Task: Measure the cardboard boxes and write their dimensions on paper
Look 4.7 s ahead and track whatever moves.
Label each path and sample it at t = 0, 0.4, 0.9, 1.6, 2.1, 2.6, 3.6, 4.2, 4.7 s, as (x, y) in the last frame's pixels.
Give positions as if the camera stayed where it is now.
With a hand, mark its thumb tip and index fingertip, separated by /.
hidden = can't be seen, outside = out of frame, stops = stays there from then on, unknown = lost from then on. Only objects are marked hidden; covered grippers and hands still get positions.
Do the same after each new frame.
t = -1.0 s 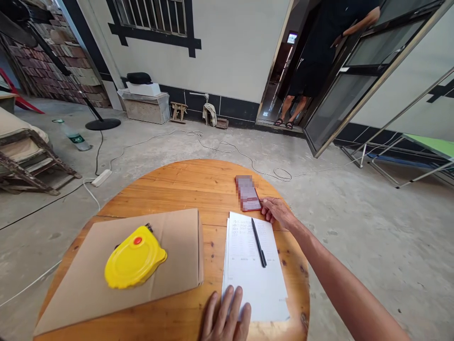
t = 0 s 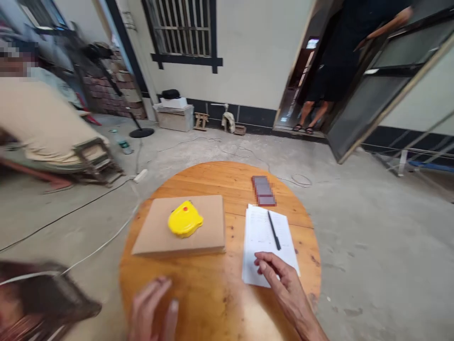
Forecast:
brown cardboard box: (183, 225) (183, 225) (180, 224) (190, 266) (189, 248) stops
yellow tape measure: (184, 219) (184, 219) (197, 221) (257, 275) (271, 285) outside (267, 277) (264, 224) (267, 225)
right hand: (260, 262)/(254, 259) (199, 241)/(205, 216) (185, 232)/(203, 203) (261, 276)/(254, 258) (289, 289)/(266, 266) outside/(235, 340) (283, 273)/(258, 259) (268, 218)/(258, 223) (274, 224)/(259, 215)

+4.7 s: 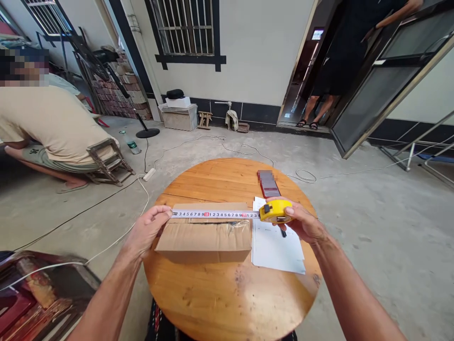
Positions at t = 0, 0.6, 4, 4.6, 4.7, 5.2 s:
brown cardboard box: (206, 232) (206, 232) (201, 194) (203, 195) (206, 202) (214, 211)
yellow tape measure: (276, 211) (276, 217) hidden (228, 252) (233, 275) (226, 305)
left hand: (176, 211)/(171, 211) (175, 212)/(172, 212) (185, 213)/(180, 202) (183, 200)/(187, 191) (183, 213)/(187, 202) (187, 221)/(193, 215)
right hand: (283, 209)/(268, 203) (287, 222)/(259, 211) unknown

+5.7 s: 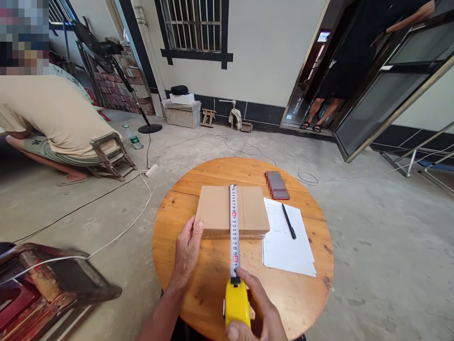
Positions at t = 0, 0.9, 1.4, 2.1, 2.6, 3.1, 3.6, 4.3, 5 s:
brown cardboard box: (232, 211) (227, 214) (227, 214) (227, 214) (227, 211) (206, 211) stops
yellow tape measure: (237, 304) (248, 317) (259, 338) (234, 208) (203, 205) stops
black pen: (289, 222) (289, 222) (289, 222) (289, 222) (289, 222) (289, 222) (289, 217) (347, 265) (317, 247)
left hand: (201, 221)/(204, 216) (189, 220)/(181, 209) (187, 221)/(190, 215) (216, 281)/(220, 276) (201, 252)/(187, 234) (190, 240)/(169, 224) (232, 293)/(236, 283) (272, 289)/(279, 271) (277, 300)/(279, 283)
right hand: (228, 324)/(234, 271) outside/(240, 277) unknown

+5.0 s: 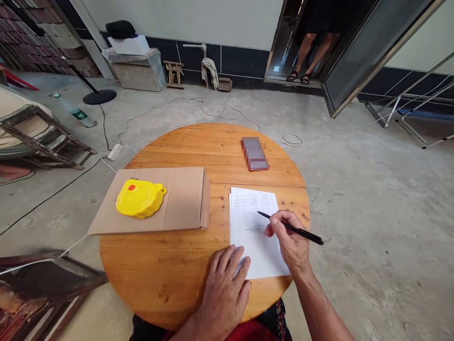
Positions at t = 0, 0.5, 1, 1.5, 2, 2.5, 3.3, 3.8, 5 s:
black pen: (290, 227) (267, 215) (264, 216) (263, 215) (265, 216) stops
left hand: (248, 279)/(251, 262) (242, 268)/(248, 260) stops
right hand: (271, 218)/(271, 221) (254, 209)/(252, 215) stops

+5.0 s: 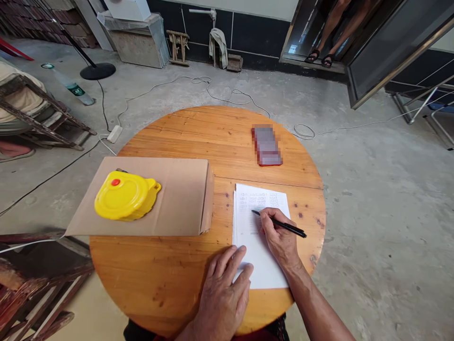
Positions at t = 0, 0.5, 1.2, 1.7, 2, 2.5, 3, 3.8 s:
black pen: (279, 224) (282, 223) (285, 223) (283, 223) (283, 223) (287, 227) (259, 225) (281, 208)
left hand: (244, 276)/(252, 269) (244, 276)/(253, 268) (244, 276)/(253, 268) (244, 276)/(253, 268) (244, 275)/(252, 269) (244, 277)/(253, 268) (243, 276)/(253, 269) (235, 280)/(249, 269)
right hand: (263, 213)/(260, 219) (265, 213)/(262, 216) (269, 212)/(265, 217) (267, 212)/(263, 216) (267, 212)/(263, 216) (268, 215)/(264, 218) (269, 220)/(251, 210) (260, 234)/(257, 217)

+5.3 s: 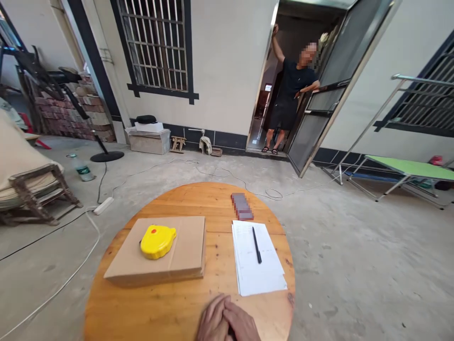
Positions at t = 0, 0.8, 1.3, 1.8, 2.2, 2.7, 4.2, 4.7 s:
brown cardboard box: (162, 250) (162, 250) (176, 254) (174, 256) (184, 275) (183, 268) stops
yellow tape measure: (157, 241) (157, 241) (157, 241) (171, 250) (238, 253) (253, 269) outside outside
left hand: (225, 326)/(234, 303) (105, 321)/(98, 305) (116, 297)/(131, 276) (128, 266)/(139, 252) (135, 300)/(135, 275) (139, 325)/(126, 301) outside outside
right hand: (227, 336)/(222, 311) (220, 310)/(222, 283) (210, 277)/(215, 255) (165, 268)/(177, 234) (245, 252)/(239, 241) (266, 271)/(249, 254) outside outside

